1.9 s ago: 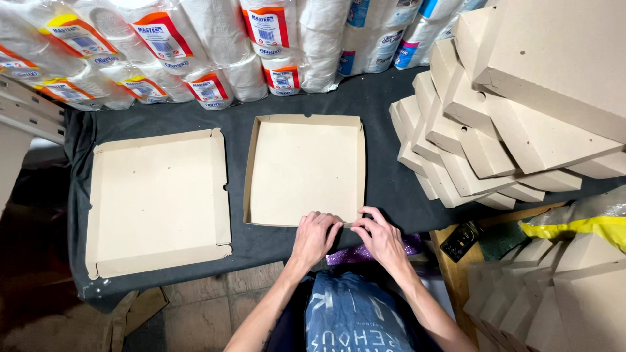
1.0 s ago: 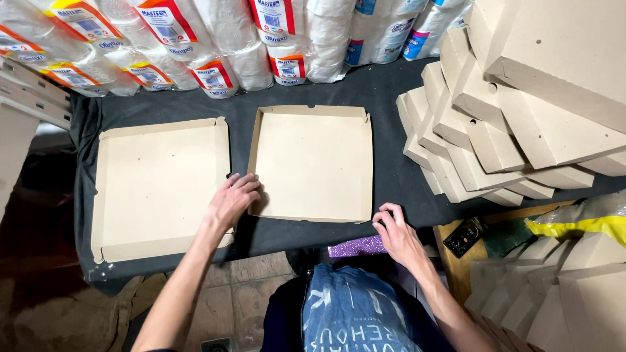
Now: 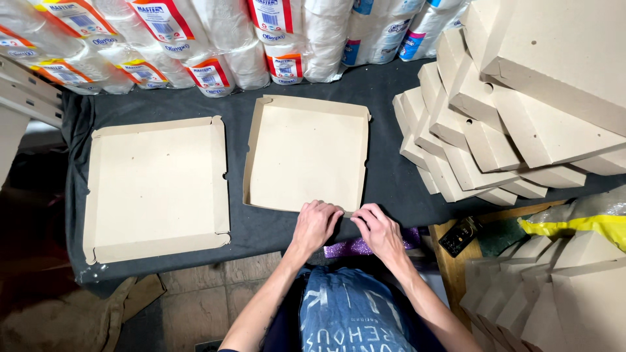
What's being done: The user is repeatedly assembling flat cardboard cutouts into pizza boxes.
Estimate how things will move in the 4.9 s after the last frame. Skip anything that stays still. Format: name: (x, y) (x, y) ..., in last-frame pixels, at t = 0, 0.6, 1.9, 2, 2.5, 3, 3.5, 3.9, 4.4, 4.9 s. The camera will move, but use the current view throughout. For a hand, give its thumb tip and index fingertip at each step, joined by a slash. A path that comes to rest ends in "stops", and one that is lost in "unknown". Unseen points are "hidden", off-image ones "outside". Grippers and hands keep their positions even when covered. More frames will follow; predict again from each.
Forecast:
brown cardboard pizza box tray: (307, 156) (314, 159) (300, 159) (302, 160) (317, 176) (231, 222) (169, 182) (171, 187) (173, 190) (166, 188)
left hand: (343, 212)/(339, 216) (331, 225)/(330, 218) (327, 219)/(322, 220) (324, 222)/(317, 221) (251, 246)/(260, 239) (162, 259)/(132, 246) (85, 186)/(71, 175) (88, 200)/(87, 198) (100, 238)/(72, 241) (99, 230)/(87, 228)
right hand: (353, 220)/(354, 219) (381, 215)/(380, 213) (351, 224)/(353, 222) (358, 225)/(361, 222) (370, 184)/(394, 154) (279, 193)/(278, 192) (204, 176)/(218, 158) (209, 184)/(226, 168) (219, 185)/(230, 176) (199, 215)/(217, 183)

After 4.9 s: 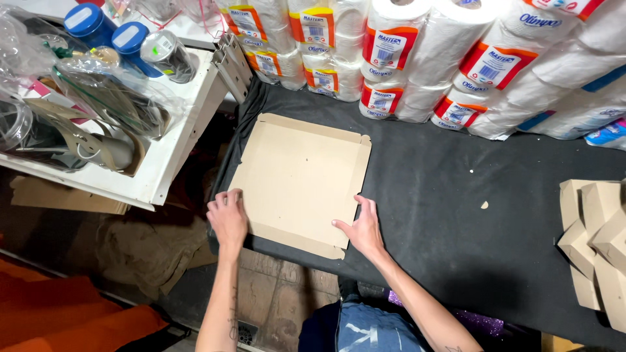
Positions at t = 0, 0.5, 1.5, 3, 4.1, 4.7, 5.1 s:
brown cardboard pizza box tray: outside outside outside (437, 224) (447, 220) stops
left hand: (246, 199)/(237, 194) (352, 237)/(349, 211) outside (395, 218)/(378, 212) (397, 234)/(408, 223) (481, 288)/(463, 286) (480, 289)/(462, 287)
right hand: (334, 223)/(356, 199) (381, 227)/(379, 207) outside (502, 251)/(503, 246) (511, 279)/(516, 257) (495, 304)/(492, 304) (492, 299)/(489, 297)

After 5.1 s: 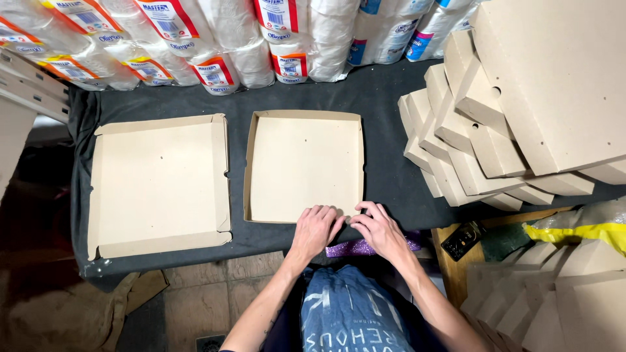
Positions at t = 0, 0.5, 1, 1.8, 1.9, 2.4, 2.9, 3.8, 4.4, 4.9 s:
brown cardboard pizza box tray: (305, 167) (310, 164) (312, 165) (317, 161) (320, 163) (322, 162) (314, 163) (326, 167) (300, 165) (302, 165)
left hand: (345, 219)/(333, 224) (270, 248)/(283, 225) (289, 241)/(282, 228) (349, 221)/(343, 222) (340, 226)/(336, 226) (286, 234)/(282, 224) (336, 228)/(328, 225) (262, 234)/(274, 216) (334, 229)/(326, 231) (335, 229)/(330, 231)
right hand: (355, 223)/(354, 223) (388, 204)/(388, 204) (346, 224)/(347, 220) (361, 228)/(361, 226) (371, 229)/(371, 227) (375, 215)/(376, 212) (356, 233)/(358, 233) (394, 216)/(395, 213) (342, 239)/(343, 237) (359, 233)/(360, 232)

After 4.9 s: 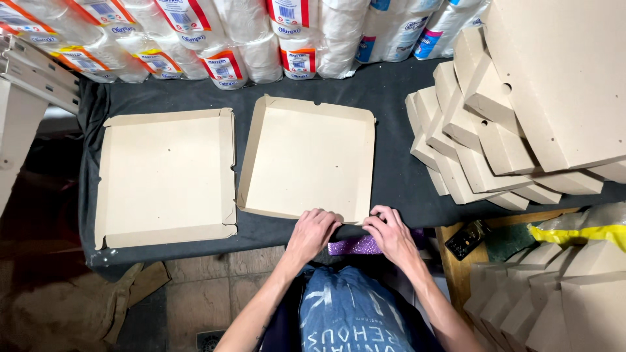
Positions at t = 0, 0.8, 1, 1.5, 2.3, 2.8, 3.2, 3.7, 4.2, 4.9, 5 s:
brown cardboard pizza box tray: (308, 159) (290, 185) (253, 214) (155, 162) (169, 177) (159, 176) (165, 176) (164, 175) (164, 175) stops
left hand: (340, 224)/(335, 225) (227, 237)/(227, 231) (175, 232)/(164, 229) (70, 171)/(41, 156) (114, 243)/(90, 225) (92, 231)/(96, 231) (97, 227)/(97, 231) (103, 198)/(101, 186) (137, 184)/(108, 168) (137, 184)/(100, 171) (136, 184)/(102, 172)
right hand: (364, 228)/(364, 227) (349, 177)/(362, 138) (309, 189)/(305, 175) (212, 159)/(229, 138) (224, 173)/(240, 165) (200, 222)/(203, 170) (201, 220)/(210, 176) (201, 218)/(219, 183) (210, 219)/(210, 173) (209, 216)/(217, 177) (210, 217)/(212, 172)

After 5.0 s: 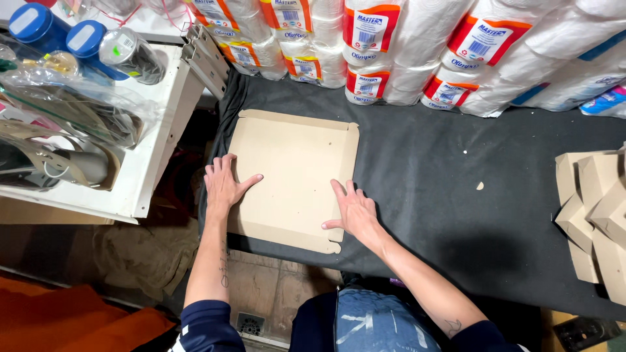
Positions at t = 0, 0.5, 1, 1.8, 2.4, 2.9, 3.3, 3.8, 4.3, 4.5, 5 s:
brown cardboard pizza box tray: hidden hidden outside outside (472, 238) (462, 219) (450, 214) (449, 212) (450, 203) (456, 210) (452, 200)
left hand: (263, 178)/(236, 158) (283, 169)/(269, 156) (503, 228)/(501, 201) outside (397, 214)/(398, 209) (388, 215)/(405, 191) (376, 208)/(393, 193) (495, 282)/(478, 278) (490, 270)/(476, 270) (454, 294)/(457, 271) (431, 277)/(414, 257)
right hand: (324, 229)/(335, 184) (335, 228)/(351, 180) outside outside (560, 267)/(547, 247) (535, 253)/(544, 223) (532, 257)/(519, 234) (509, 288)/(510, 287) (513, 281)/(513, 280) (529, 281)/(528, 279) (504, 278)/(499, 272)

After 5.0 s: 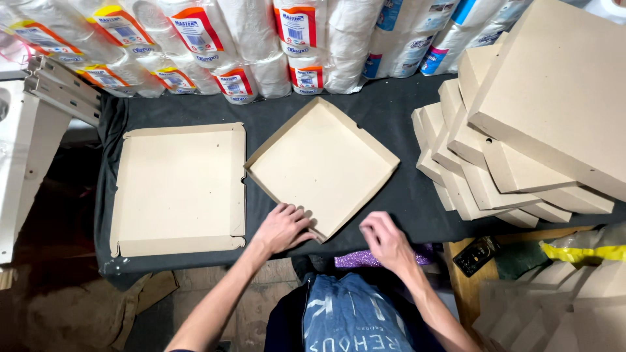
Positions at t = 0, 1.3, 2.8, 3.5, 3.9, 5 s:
brown cardboard pizza box tray: (321, 168) (337, 175) (334, 176) (323, 166) (318, 165) (310, 172)
left hand: (318, 241)/(304, 228) (279, 246)/(294, 219) (280, 242)/(284, 226) (336, 240)/(326, 233) (355, 227)/(353, 227) (256, 236)/(259, 225)
right hand: (373, 224)/(368, 220) (403, 222)/(404, 220) (400, 228)/(401, 226) (376, 232)/(372, 230) (367, 232)/(366, 228) (367, 195)/(400, 160)

